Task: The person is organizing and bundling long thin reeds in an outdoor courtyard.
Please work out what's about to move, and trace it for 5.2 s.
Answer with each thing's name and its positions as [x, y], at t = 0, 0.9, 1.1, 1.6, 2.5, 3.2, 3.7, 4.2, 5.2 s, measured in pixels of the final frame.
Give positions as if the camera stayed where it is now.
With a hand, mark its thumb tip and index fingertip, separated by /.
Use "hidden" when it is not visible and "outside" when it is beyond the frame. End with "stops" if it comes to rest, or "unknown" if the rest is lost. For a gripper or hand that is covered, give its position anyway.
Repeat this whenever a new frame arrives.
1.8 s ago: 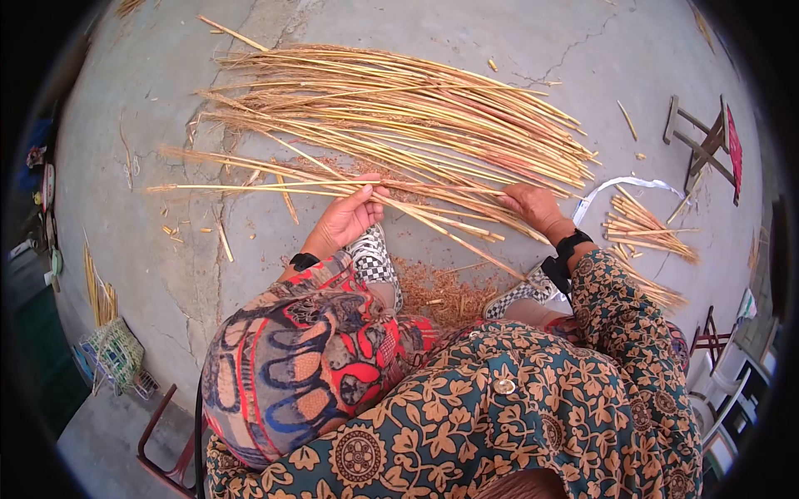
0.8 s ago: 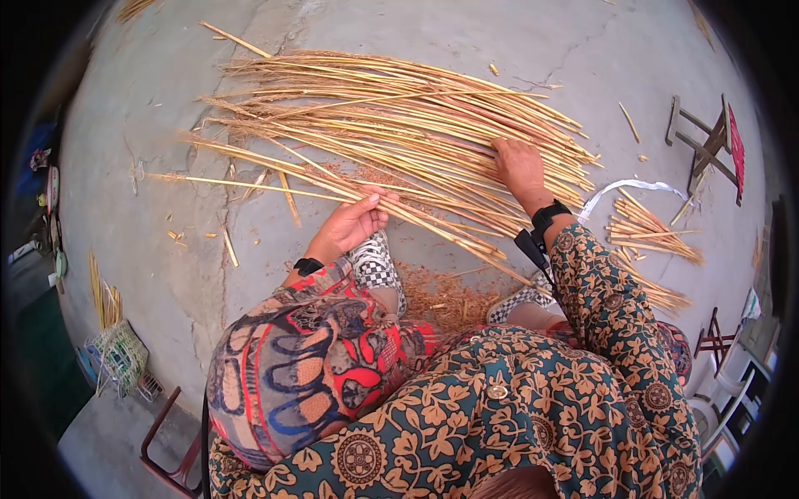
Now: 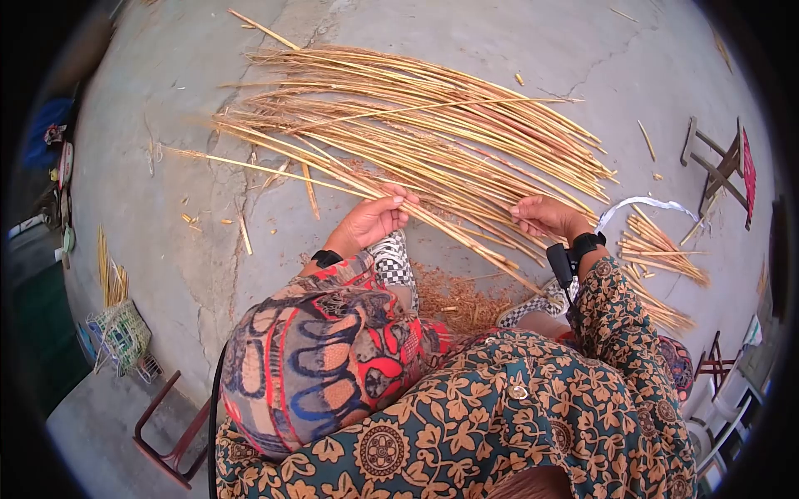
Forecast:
right hand: [512, 209]/[515, 219] [490, 102]/[485, 93] [495, 118]/[493, 112] [487, 184]/[487, 178] [473, 203]/[461, 189] [473, 160]/[471, 139] [501, 170]/[499, 164] [538, 156]/[538, 147] [540, 162]/[544, 157]

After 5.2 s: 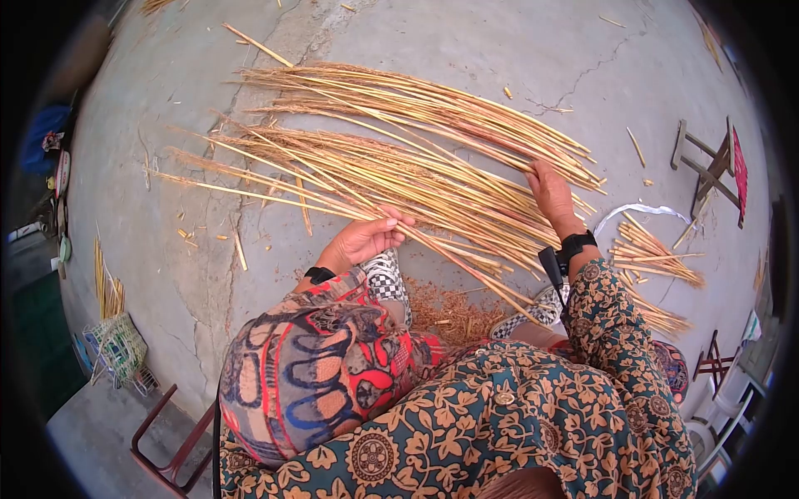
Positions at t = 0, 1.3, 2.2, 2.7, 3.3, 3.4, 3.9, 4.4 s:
single long reed: hidden [444, 115] [395, 173] [384, 201] [389, 206] [388, 208] hidden hidden
right hand: [528, 174]/[532, 170] [552, 170]/[549, 159] [483, 221]/[484, 229] [477, 246]/[476, 253] [478, 268]/[478, 271] [477, 267]/[476, 268] [484, 165]/[482, 150] [480, 199]/[475, 188]

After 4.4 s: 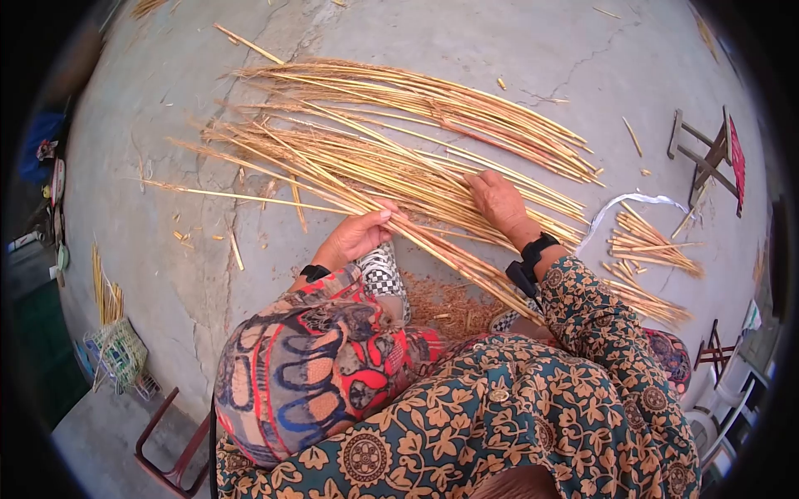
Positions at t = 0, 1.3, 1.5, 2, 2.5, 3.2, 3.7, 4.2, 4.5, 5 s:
left hand: [385, 210]/[393, 208] [375, 202]/[384, 194] stops
right hand: [475, 191]/[469, 180] [504, 171]/[505, 166] [508, 161]/[506, 145] [484, 177]/[491, 152] [488, 172]/[493, 150] [489, 176]/[499, 150] [507, 159]/[509, 146] [521, 146]/[518, 141] [523, 143]/[521, 137] [521, 163]/[521, 157]

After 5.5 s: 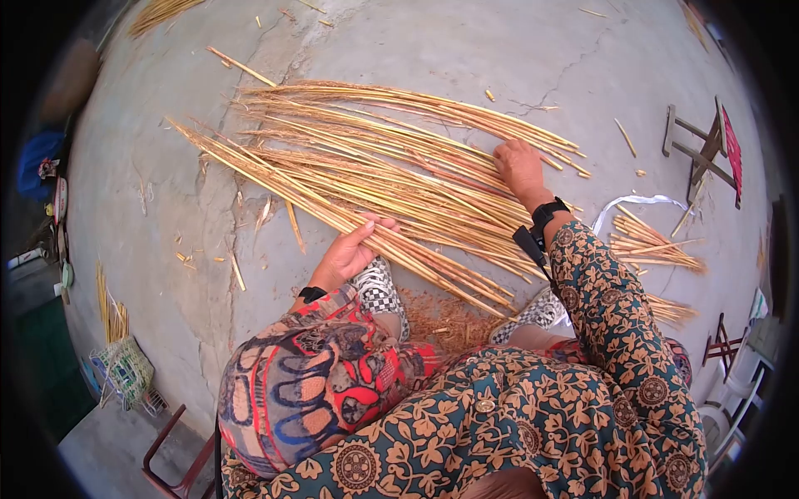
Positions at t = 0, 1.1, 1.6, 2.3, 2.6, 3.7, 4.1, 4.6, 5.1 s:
bundle of long reeds: [355, 222] [355, 224] [355, 224] [356, 224] [356, 224] [358, 225] [358, 224] [359, 224] [338, 199]
single long reed: hidden hidden [431, 118] [437, 124] [444, 136] hidden hidden hidden hidden
left hand: [369, 223]/[377, 216] [370, 223]/[378, 217] [371, 223]/[378, 216] [371, 223]/[378, 216] [371, 223]/[379, 216] [369, 223]/[374, 215] [371, 225]/[375, 217] [372, 225]/[376, 217] [325, 190]/[331, 179]
right hand: [498, 157]/[498, 156] [510, 164]/[502, 149] [506, 162]/[504, 156] [501, 165]/[503, 159] [497, 172]/[496, 175] [456, 206]/[456, 213] [520, 160]/[517, 149] [524, 170]/[524, 164] [514, 145]/[515, 145]

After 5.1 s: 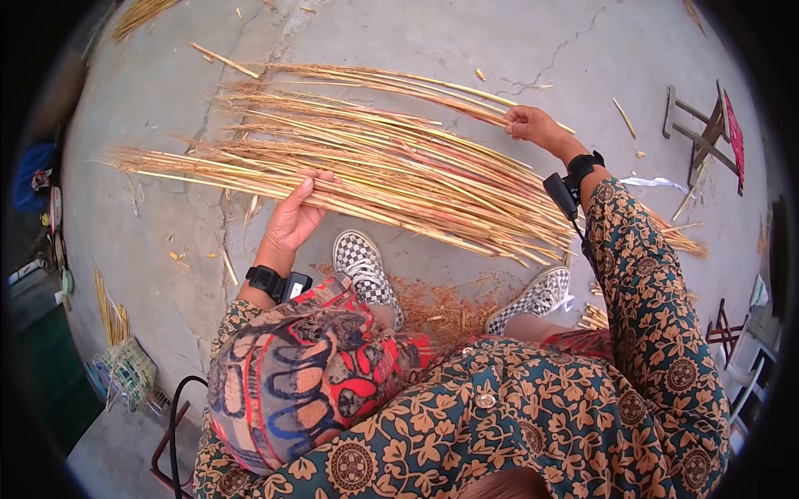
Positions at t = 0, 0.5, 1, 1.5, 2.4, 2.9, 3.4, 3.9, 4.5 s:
bundle of long reeds: [322, 190] [305, 135] [313, 148] [320, 159] [325, 163] [335, 158] [334, 161] [321, 162] [320, 156]
single long reed: [443, 85] [443, 74] [446, 67] [449, 65] [429, 68] [382, 131] [364, 160] hidden hidden
reddish tasseled reed: [424, 95] [437, 87] [422, 77] [414, 65] stops
left hand: [308, 182]/[314, 170] [290, 116]/[299, 105] [308, 132]/[313, 127] [317, 142]/[322, 136] [334, 150]/[338, 143] [345, 149]/[345, 139] [334, 149]/[337, 140] stops
right hand: [507, 126]/[507, 126] [518, 125]/[512, 126] [543, 141]/[537, 141] [481, 115]/[478, 104] [529, 106]/[529, 99] [454, 155]/[456, 149] [418, 183]/[420, 176] [545, 130]/[544, 123] [492, 125]/[490, 122]

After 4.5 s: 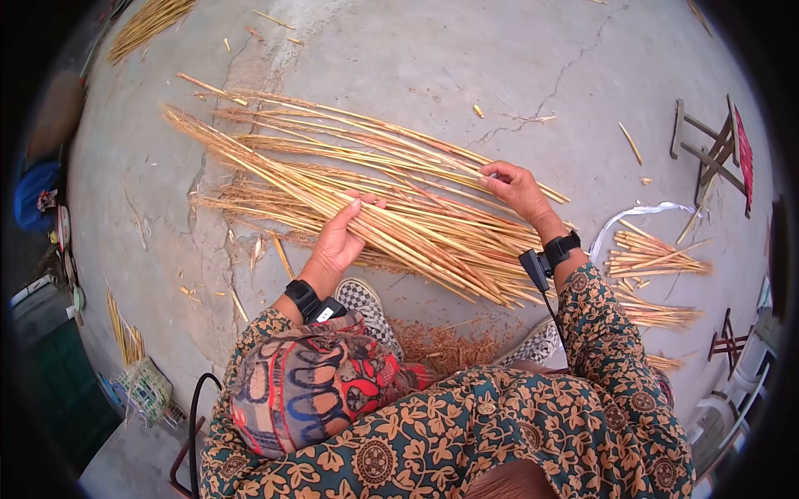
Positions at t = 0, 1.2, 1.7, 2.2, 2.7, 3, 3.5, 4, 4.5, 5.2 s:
bundle of long reeds: [346, 208] [344, 209] [343, 208] [343, 207] [338, 202] [333, 201] [340, 203] [335, 203] [318, 215] [312, 210]
pile of long reeds: [395, 212] [395, 212] [395, 212] [395, 212] [395, 212] [395, 212] [395, 212] [395, 212] [402, 205] [392, 190]
reddish tasseled reed: [409, 137] [414, 138] [415, 129] [413, 127] [393, 122] [386, 117] [394, 124] [417, 121] [447, 131] [427, 111]
left hand: [358, 203]/[357, 195] [356, 202]/[354, 192] [357, 202]/[352, 193] [356, 201]/[353, 192] [357, 201]/[352, 193] [355, 200]/[351, 192] [353, 198]/[351, 189] [342, 189]/[345, 186] [286, 171]/[295, 180] [299, 182]/[307, 193]
right hand: [490, 178]/[489, 175] [503, 172]/[501, 166] [499, 173]/[499, 178] [495, 174]/[490, 181] [494, 176]/[495, 178] [495, 176]/[494, 180] [490, 177]/[488, 177] [497, 170]/[497, 158] [443, 284]/[420, 256] [489, 166]/[489, 157]

